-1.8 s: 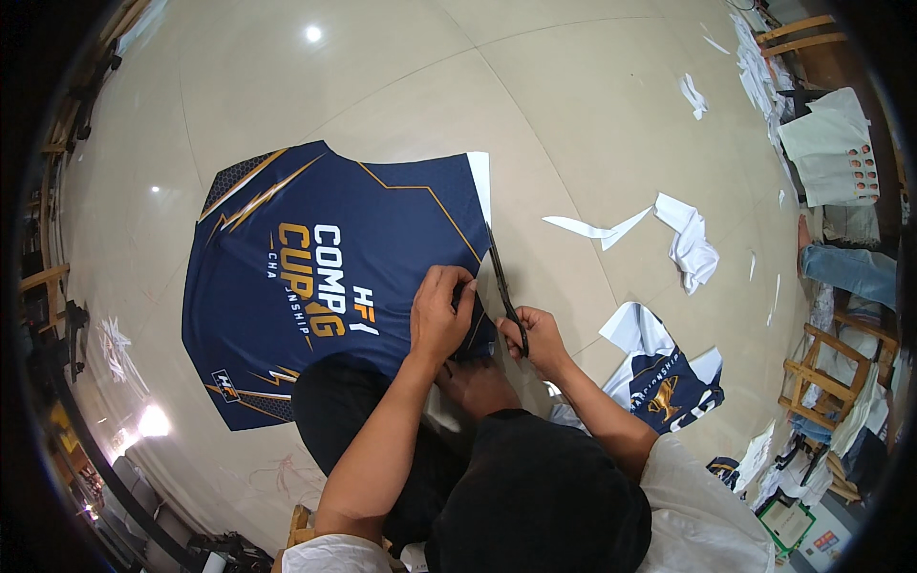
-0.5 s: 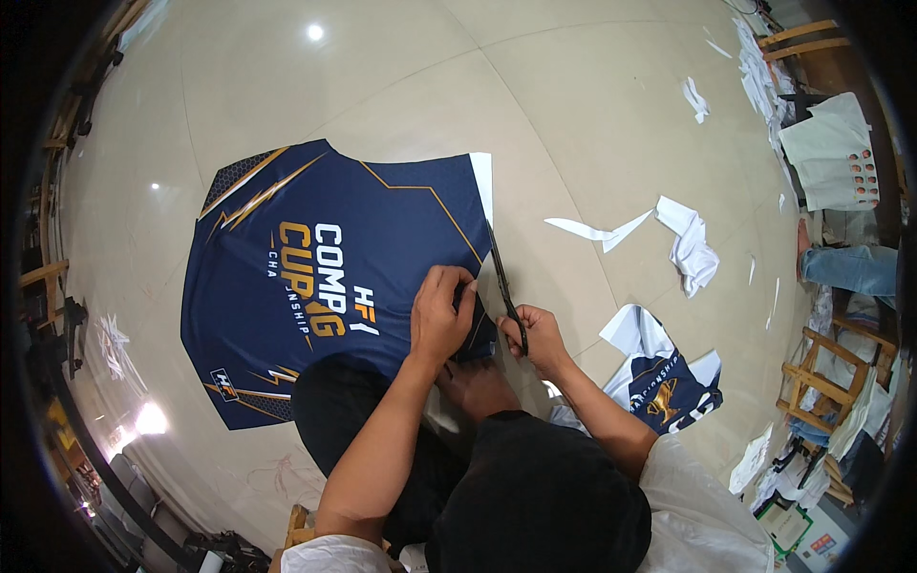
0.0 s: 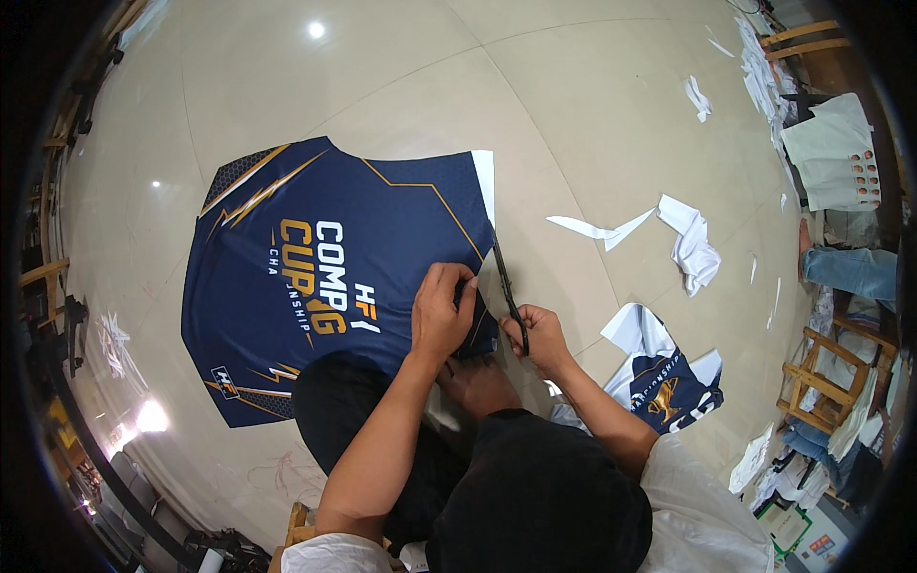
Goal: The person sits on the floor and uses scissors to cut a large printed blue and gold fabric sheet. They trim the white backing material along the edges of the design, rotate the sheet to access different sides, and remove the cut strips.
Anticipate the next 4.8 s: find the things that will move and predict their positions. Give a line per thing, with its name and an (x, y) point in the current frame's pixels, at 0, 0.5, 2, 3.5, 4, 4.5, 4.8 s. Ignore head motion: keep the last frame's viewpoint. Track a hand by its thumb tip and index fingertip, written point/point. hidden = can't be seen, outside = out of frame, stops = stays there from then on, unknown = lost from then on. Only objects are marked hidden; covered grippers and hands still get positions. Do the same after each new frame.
black scissors: (509, 294) (510, 290) (508, 277) (502, 259) (501, 255) (501, 258) (499, 248)
right hand: (500, 319)/(511, 330) (501, 317)/(516, 329) (498, 300)/(513, 311) (495, 288)/(510, 300) (492, 284)/(509, 296) (494, 288)/(509, 300) (490, 276)/(507, 287)

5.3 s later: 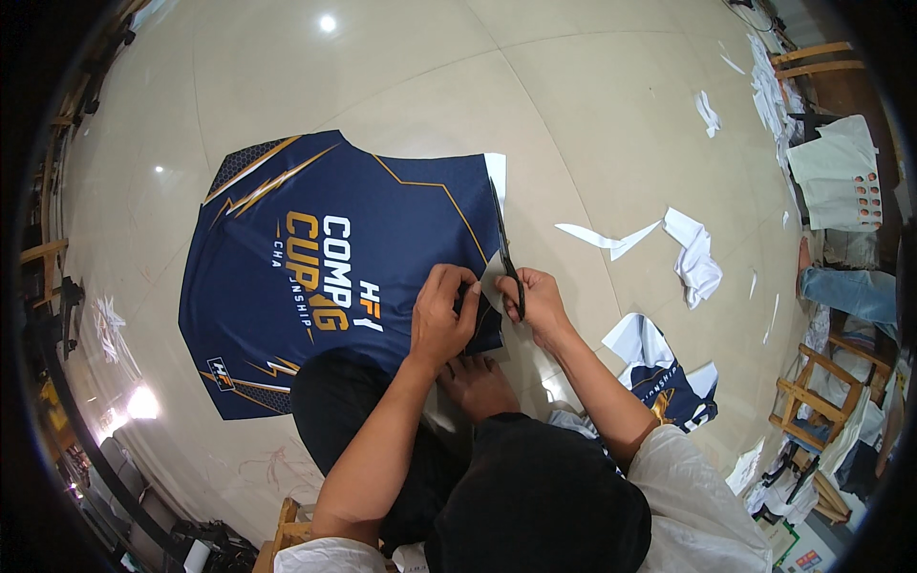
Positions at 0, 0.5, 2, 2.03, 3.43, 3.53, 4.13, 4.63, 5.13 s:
black scissors: (506, 252) (506, 249) (503, 230) (503, 230) (502, 226) (501, 225) (501, 220) stops
right hand: (497, 281)/(509, 293) (494, 275)/(506, 286) (492, 252)/(504, 264) (492, 253)/(504, 264) (491, 248)/(504, 261) (491, 247)/(504, 260) (492, 244)/(504, 254) stops

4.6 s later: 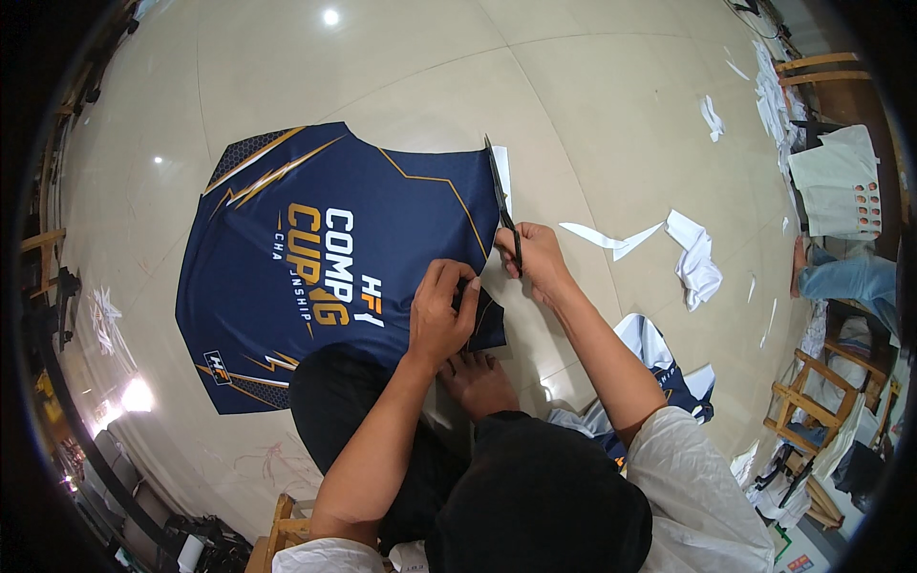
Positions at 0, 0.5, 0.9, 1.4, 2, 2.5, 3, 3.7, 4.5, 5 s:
black scissors: (504, 212) (505, 211) (504, 205) (505, 207) (531, 219) (526, 228) (538, 252) stops
navy jersey panel with lettering: (337, 265) (337, 265) (336, 264) (338, 264) (316, 269) (310, 283) (334, 355) (626, 356) (694, 515) (668, 517)
navy jersey panel with gold trophy: (671, 385) (671, 385) (671, 385) (671, 385) (671, 385) (671, 385) (671, 385) (671, 385) (671, 385) (637, 405)
left hand: (473, 280)/(469, 277) (473, 280)/(469, 277) (473, 281)/(470, 277) (473, 281)/(470, 276) (373, 249)/(377, 254) (396, 243)/(404, 239) outside/(275, 401) (676, 431)/(712, 328) (530, 282)/(526, 267) (491, 288)/(484, 277)
right hand: (496, 235)/(509, 247) (498, 234)/(510, 245) (498, 229)/(509, 238) (500, 233)/(510, 239) (528, 258)/(550, 263) (523, 267)/(549, 260) (462, 372)/(508, 255) (684, 425)/(761, 339) (700, 514)/(706, 500) (618, 430)/(631, 438)

